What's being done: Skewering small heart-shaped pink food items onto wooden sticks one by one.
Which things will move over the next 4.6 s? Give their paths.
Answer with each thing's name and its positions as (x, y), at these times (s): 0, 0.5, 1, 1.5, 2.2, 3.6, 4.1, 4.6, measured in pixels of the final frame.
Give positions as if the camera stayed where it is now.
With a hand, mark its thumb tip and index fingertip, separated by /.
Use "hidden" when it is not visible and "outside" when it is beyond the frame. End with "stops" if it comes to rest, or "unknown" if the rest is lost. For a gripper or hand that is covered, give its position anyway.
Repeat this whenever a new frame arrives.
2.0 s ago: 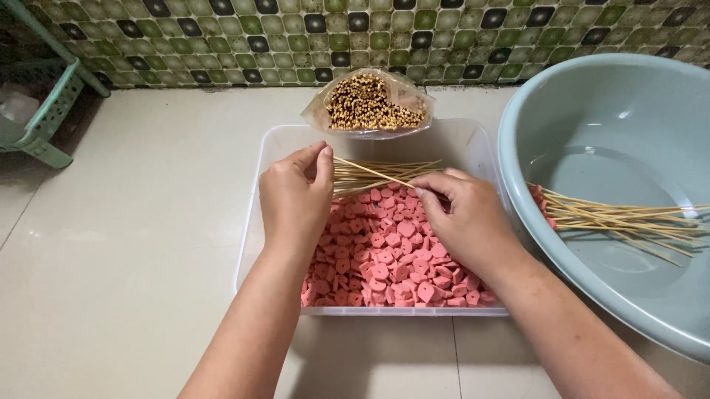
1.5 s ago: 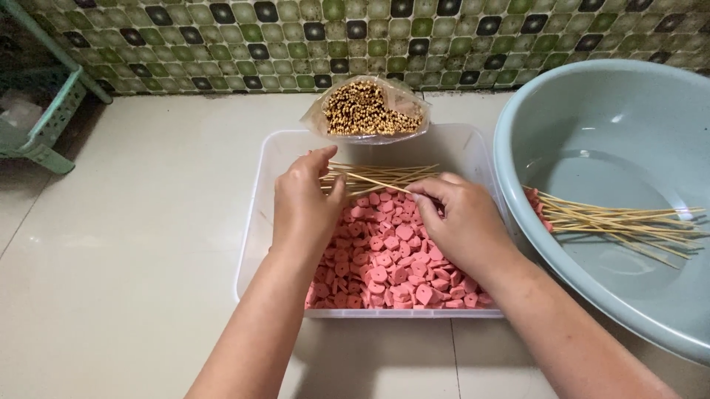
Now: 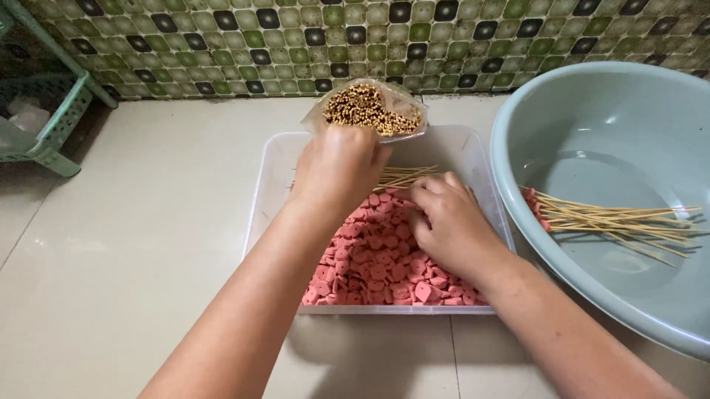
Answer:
thin wooden skewer: hidden hidden hidden hidden (316, 137) (413, 188) stops
left hand: (374, 152)/(370, 157) (366, 139)/(366, 135) (388, 129)/(382, 135) (335, 128)/(357, 121) (203, 120)/(219, 127) (409, 248)/(388, 209) (409, 254)/(415, 250) (411, 244)/(415, 239)
right hand: (412, 214)/(406, 206) (414, 215)/(410, 212) (411, 205)/(405, 195) (415, 199)/(403, 189) (421, 192)/(403, 180) (428, 205)/(403, 186) (423, 208)/(401, 193) (425, 206)/(401, 191)

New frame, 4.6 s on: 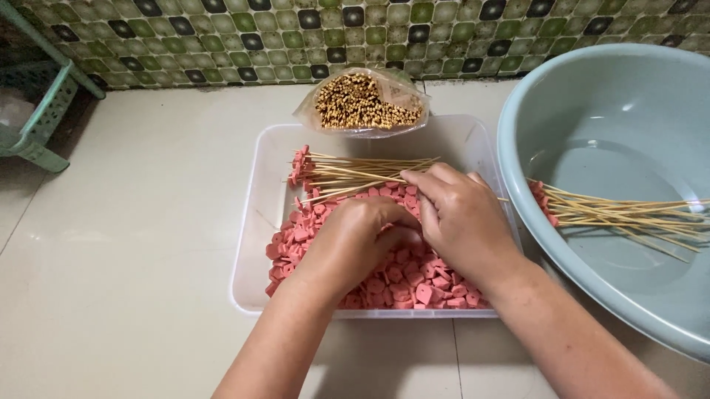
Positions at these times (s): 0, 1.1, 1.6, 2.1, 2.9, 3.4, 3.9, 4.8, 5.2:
thin wooden skewer: (415, 183) (381, 178) (380, 182) (382, 179) (387, 181) (382, 180) (382, 180) hidden hidden
left hand: (410, 239)/(415, 233) (300, 153)/(306, 156) (296, 152)/(298, 158) (312, 151)/(302, 146) (323, 161)/(311, 145) (335, 182)/(349, 179) (326, 157)/(338, 159) (376, 120)/(372, 110) (363, 116)/(368, 115)
right hand: (426, 198)/(401, 182) (416, 200)/(383, 176) (415, 205)/(382, 183) (417, 203)/(384, 181) (420, 203)/(389, 181) (419, 201)/(392, 186) (412, 195)/(398, 175) (418, 204)/(405, 197) (420, 208)/(404, 194)

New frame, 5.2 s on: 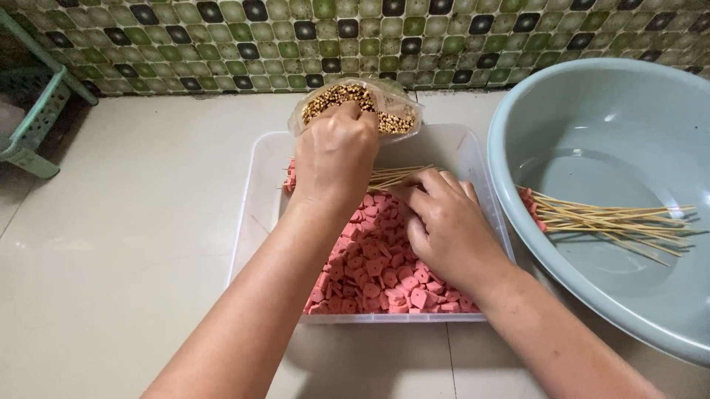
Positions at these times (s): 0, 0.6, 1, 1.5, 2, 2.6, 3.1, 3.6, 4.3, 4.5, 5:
thin wooden skewer: hidden hidden (396, 178) (396, 178) (385, 192) (384, 183) (385, 183) (394, 176) (374, 193) stops
small pink food slice: hidden hidden hidden hidden hidden hidden hidden (403, 218) (313, 159) (314, 162) (320, 165)
left hand: (359, 127)/(363, 126) (382, 133)/(382, 131) (453, 227)/(448, 232) (434, 261)/(430, 248) (413, 268)/(414, 262) (419, 268)/(422, 262) (412, 245)/(416, 240) (400, 222)/(403, 219) (309, 161)/(303, 155) (313, 164)/(304, 156) (319, 166)/(300, 139)
right hand: (414, 217)/(398, 204) (417, 195)/(400, 194) (422, 169)/(397, 159) (417, 193)/(393, 183) (408, 206)/(383, 192) (413, 198)/(386, 184) (414, 194)/(386, 178) (419, 192)/(392, 169) (408, 218)/(372, 189) (408, 218)/(373, 193) (410, 220)/(376, 196)

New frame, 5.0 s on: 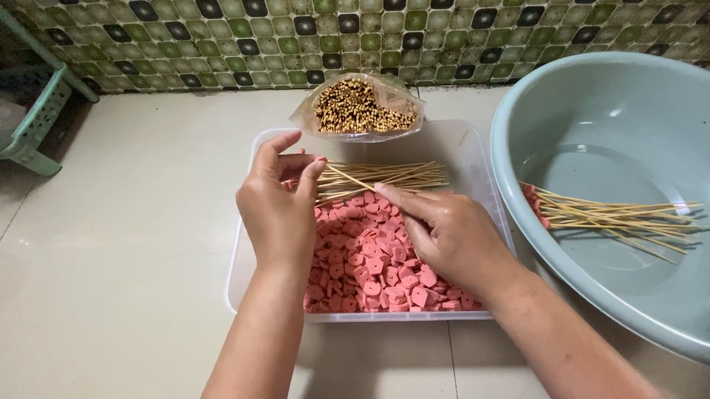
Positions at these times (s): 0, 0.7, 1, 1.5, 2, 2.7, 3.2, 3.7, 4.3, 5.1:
left hand: (320, 162)/(300, 135) (344, 163)/(328, 148) (343, 160)/(326, 146) (332, 156)/(325, 146) (335, 161)/(334, 152) (347, 178)/(355, 170) (338, 162)/(340, 176) (356, 127)/(353, 111) (345, 126)/(337, 128) (394, 140)/(384, 145)
right hand: (413, 217)/(378, 192) (415, 215)/(381, 186) (416, 215)/(382, 188) (416, 215)/(382, 190) (418, 215)/(381, 190) (411, 215)/(384, 194) (413, 206)/(389, 181) (411, 208)/(389, 187) (412, 209)/(386, 188) (417, 199)/(392, 185)

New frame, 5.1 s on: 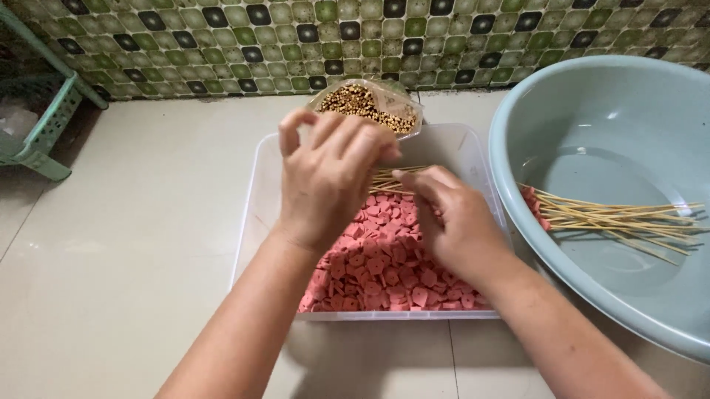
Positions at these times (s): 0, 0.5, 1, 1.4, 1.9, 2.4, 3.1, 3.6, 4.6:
thin wooden skewer: hidden (379, 189) (385, 185) (383, 193) (382, 197) (395, 179) (400, 186) (395, 194) (397, 198)
left hand: (393, 141)/(383, 146) (434, 232)/(436, 241) (452, 272)/(434, 264) (437, 289)/(422, 253) (421, 272)/(416, 262) (397, 213)/(398, 204) (399, 217)/(390, 214) (403, 225)/(389, 216) (404, 231)/(396, 224)
right hand: (415, 199)/(391, 185) (421, 182)/(397, 180) (415, 205)/(398, 194) (414, 205)/(398, 201) (414, 203)/(397, 202) (428, 194)/(414, 187) (429, 200)/(413, 193) (428, 205)/(412, 200) (429, 211)/(412, 204)

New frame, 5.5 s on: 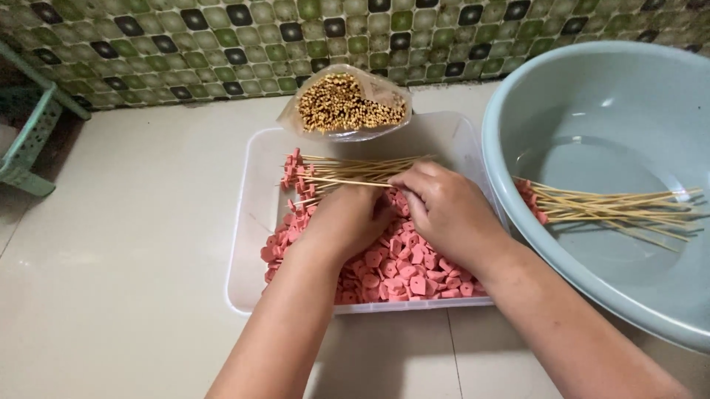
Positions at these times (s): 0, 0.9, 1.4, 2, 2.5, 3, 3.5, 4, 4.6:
small pink food slice: hidden hidden hidden hidden (391, 206) (343, 177) (299, 151) (305, 156) (312, 159)
left hand: (390, 211)/(381, 210) (389, 239)/(389, 230) (384, 228)/(385, 223) (391, 269)/(389, 246) (394, 221)/(389, 220) (308, 162)/(303, 142) (295, 156)/(281, 137) (292, 172)/(300, 147) (300, 175)/(312, 155)
right hand: (411, 193)/(395, 191) (405, 195)/(388, 193) (405, 197)/(389, 195) (404, 195)/(388, 194) (404, 191)/(388, 187) (404, 186)/(383, 177) stops

